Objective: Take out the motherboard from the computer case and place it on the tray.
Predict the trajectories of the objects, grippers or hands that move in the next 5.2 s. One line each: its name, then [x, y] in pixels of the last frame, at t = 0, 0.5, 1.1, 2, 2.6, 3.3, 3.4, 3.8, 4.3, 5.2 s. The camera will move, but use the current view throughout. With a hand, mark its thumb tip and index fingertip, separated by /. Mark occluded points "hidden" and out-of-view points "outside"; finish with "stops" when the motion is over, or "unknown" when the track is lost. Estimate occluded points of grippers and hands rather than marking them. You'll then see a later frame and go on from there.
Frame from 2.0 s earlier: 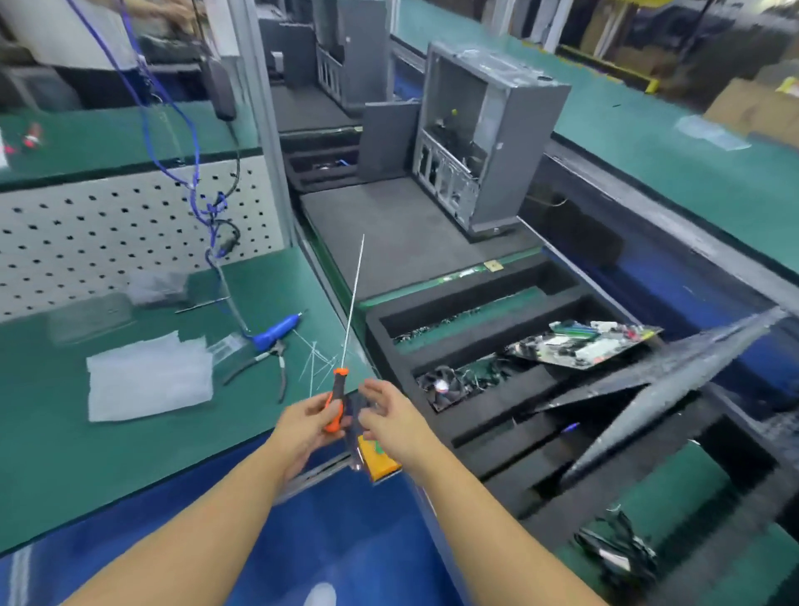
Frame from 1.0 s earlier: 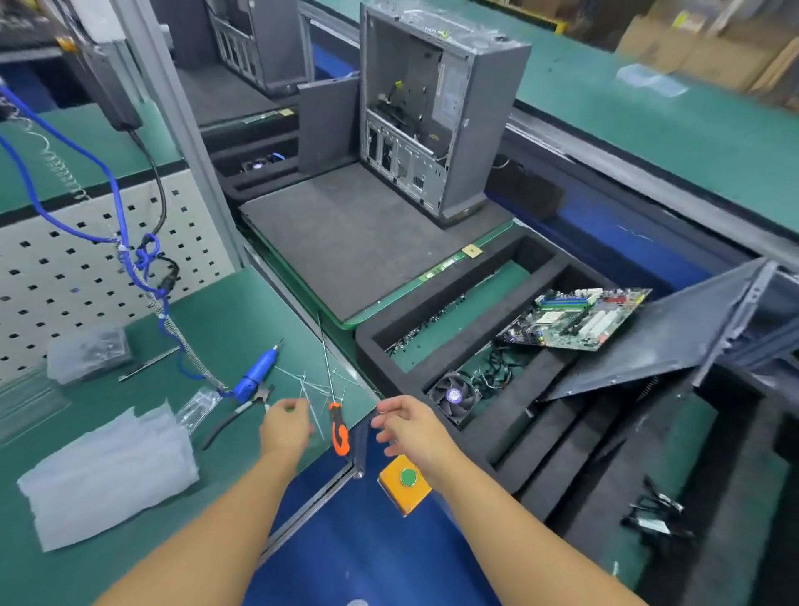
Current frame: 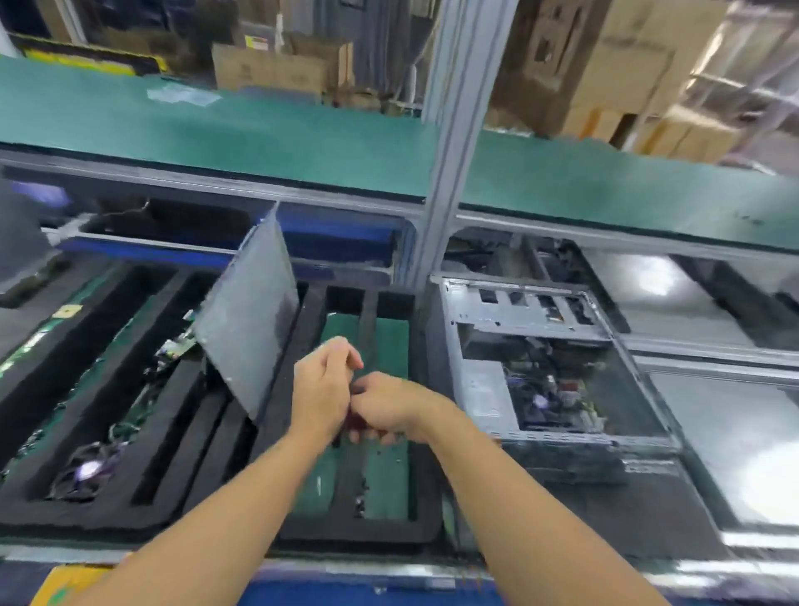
left hand: [345, 353]/[355, 372] [520, 349]/[516, 343] [517, 348]/[504, 353] [514, 349]/[506, 350] [509, 354]/[503, 354] [510, 356]/[506, 362] [508, 356]/[505, 364] [508, 354]/[506, 363] [508, 352]/[506, 362] [530, 410]/[527, 415]
right hand: [357, 408]/[344, 422] [555, 377]/[542, 368] [538, 433]/[522, 378] [536, 419]/[521, 366] [541, 414]/[534, 379] [589, 441]/[612, 445] [587, 444]/[604, 446] [569, 424]/[559, 430] [565, 432]/[546, 433] [553, 432]/[547, 437]

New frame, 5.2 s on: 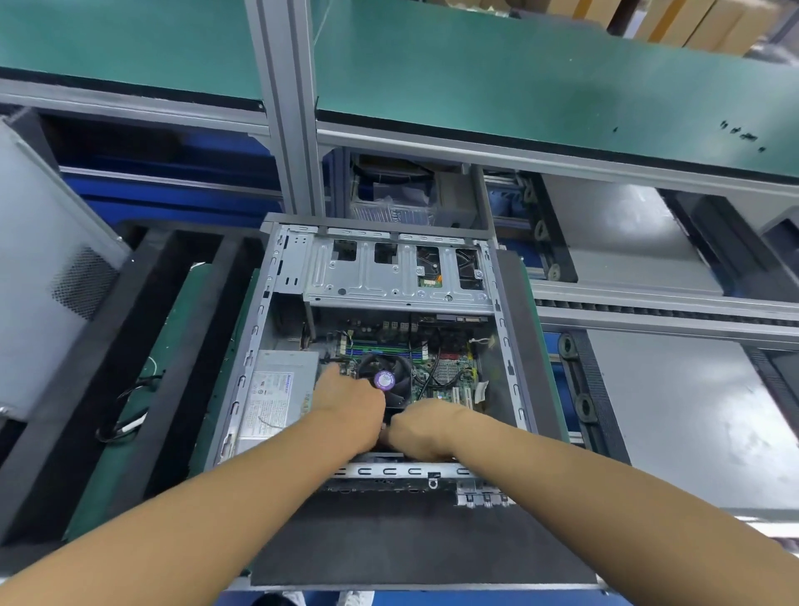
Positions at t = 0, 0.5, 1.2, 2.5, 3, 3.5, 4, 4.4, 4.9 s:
green motherboard with CPU fan: [402, 392] [405, 394] [374, 402] [379, 379] [375, 374] [379, 364] [393, 361] [378, 363] [359, 348]
left hand: [365, 409]/[357, 417] [356, 424]/[376, 434] [364, 422]/[329, 428] [345, 431]/[334, 411] [332, 437]/[345, 328] [336, 406]/[320, 355] [338, 404]/[338, 340] [340, 411]/[332, 356] [345, 403]/[331, 335]
right hand: [398, 433]/[398, 435] [408, 434]/[395, 431] [403, 448]/[399, 425] [386, 420]/[409, 400] [388, 406]/[408, 383] [390, 393]/[410, 369] [389, 390]/[411, 374] [387, 399]/[411, 378] [390, 402]/[411, 369]

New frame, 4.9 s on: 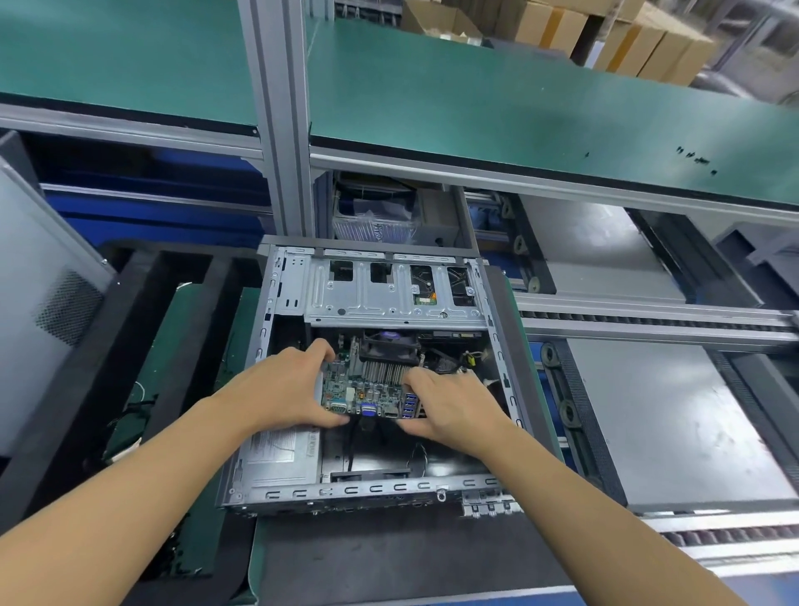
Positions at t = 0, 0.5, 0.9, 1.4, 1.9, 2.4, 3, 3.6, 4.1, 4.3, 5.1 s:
green motherboard with CPU fan: [390, 375] [391, 387] [393, 401] [396, 406] [394, 409] [401, 402] [381, 383] [417, 353] [480, 275] [469, 247] [416, 197]
left hand: [352, 422]/[332, 355] [337, 445]/[349, 361] [321, 455]/[345, 373] [339, 402]/[363, 355] [362, 336]/[325, 347] [342, 355]/[334, 371] [326, 342]/[321, 363] [317, 321]/[312, 345] [329, 251]/[342, 307] [280, 194]/[345, 254] [280, 233]/[285, 234]
right hand: [394, 419]/[411, 385] [393, 432]/[409, 400] [396, 455]/[418, 421] [390, 455]/[416, 424] [389, 456]/[415, 427] [399, 451]/[427, 417] [368, 417]/[395, 385] [410, 309]/[452, 328] [528, 209]/[530, 248] [538, 182]/[532, 225] [498, 25]/[549, 159]

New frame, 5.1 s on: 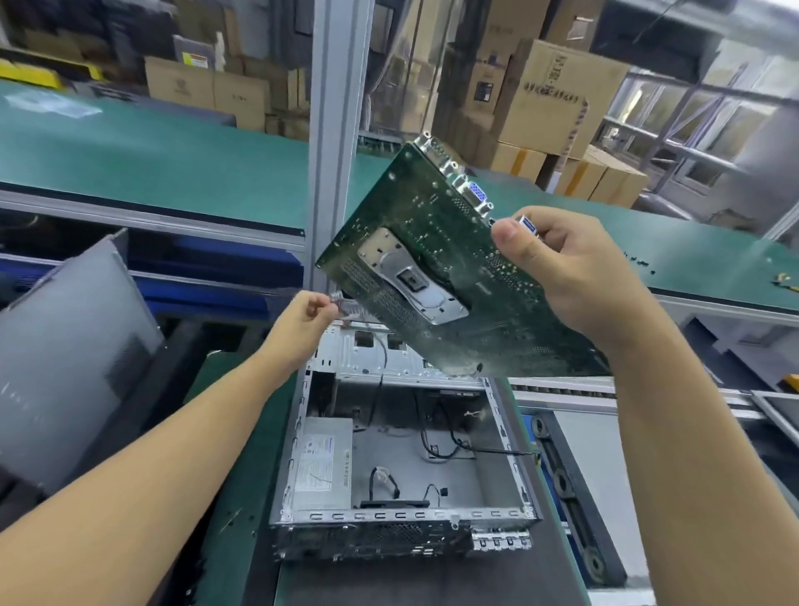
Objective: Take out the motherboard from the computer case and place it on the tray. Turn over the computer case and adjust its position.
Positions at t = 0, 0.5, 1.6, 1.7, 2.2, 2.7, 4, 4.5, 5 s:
green motherboard with CPU fan: [449, 281] [360, 274] [145, 449] [147, 465] [167, 503] [196, 501] stops
open grey metal computer case: [406, 437] [406, 437] [406, 437] [406, 437] [406, 437] [406, 437] [406, 437] [397, 436] [385, 439]
left hand: [337, 305]/[337, 306] [267, 302]/[295, 316] [93, 425]/[106, 431] [95, 442]/[107, 442] [108, 456]/[103, 477] [232, 379]/[240, 370] [420, 405]/[427, 408] [327, 367]/[305, 338] [311, 363]/[301, 360]
right hand: [495, 220]/[519, 265] [377, 260]/[400, 273] [74, 542]/[106, 491] [77, 564]/[115, 512] [94, 605]/[125, 555] [209, 471]/[224, 476] [442, 452]/[431, 454] [445, 475]/[451, 530] [447, 489]/[488, 537]

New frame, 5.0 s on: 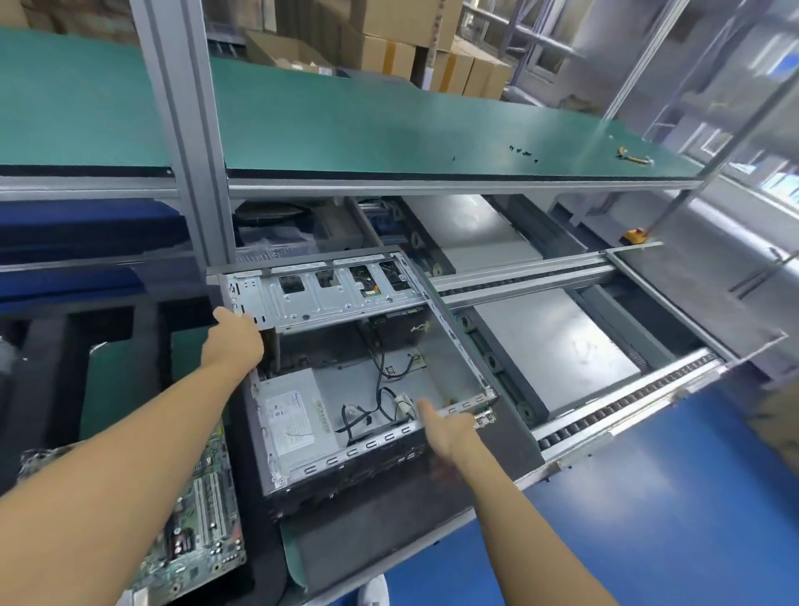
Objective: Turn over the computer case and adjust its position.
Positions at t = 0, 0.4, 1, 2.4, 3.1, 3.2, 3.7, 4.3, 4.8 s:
open grey metal computer case: [350, 375] [341, 369] [374, 357] [403, 347] [408, 351] [409, 350] [380, 354] [387, 348] [369, 253]
left hand: [240, 323]/[225, 324] [235, 333]/[180, 302] [263, 324]/[219, 328] [362, 392]/[331, 416] [344, 284]/[299, 258] [347, 281]/[299, 264] [321, 300]/[266, 318] [303, 307]/[289, 312] [277, 254]/[282, 258]
right hand: [419, 399]/[458, 424] [438, 387]/[451, 397] [454, 337]/[466, 347] [470, 303]/[476, 297] [452, 359]/[502, 334] [459, 374]/[519, 359] [475, 342]/[486, 330] [475, 333]/[475, 323] [459, 258]/[467, 223]

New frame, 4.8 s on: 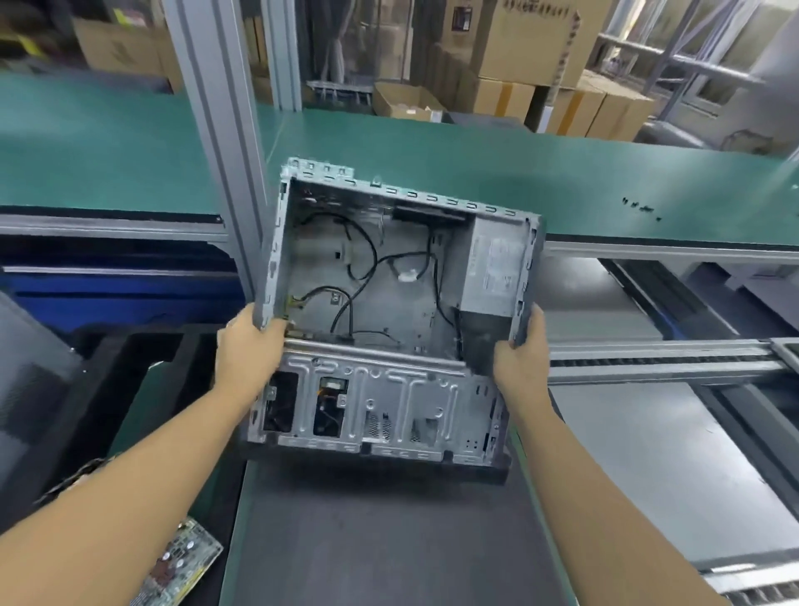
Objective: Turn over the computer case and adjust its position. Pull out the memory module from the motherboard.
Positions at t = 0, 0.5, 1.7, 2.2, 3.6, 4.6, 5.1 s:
green motherboard with CPU fan: [169, 556] [169, 556] [169, 556] [169, 556] [192, 569] [376, 552] [374, 553]
open grey metal computer case: [390, 325] [393, 337] [403, 295] [401, 304] stops
left hand: [276, 319]/[281, 323] [280, 375]/[270, 363] [303, 340]/[296, 338] [204, 455]/[185, 440] [183, 555]/[211, 466] [378, 521]/[382, 452] [362, 546]/[354, 456]
right hand: [503, 347]/[522, 302] [497, 396]/[512, 357] [479, 367]/[483, 361] [368, 450]/[363, 450] [237, 487]/[225, 487] [385, 494]/[390, 475] [340, 501]/[397, 449]

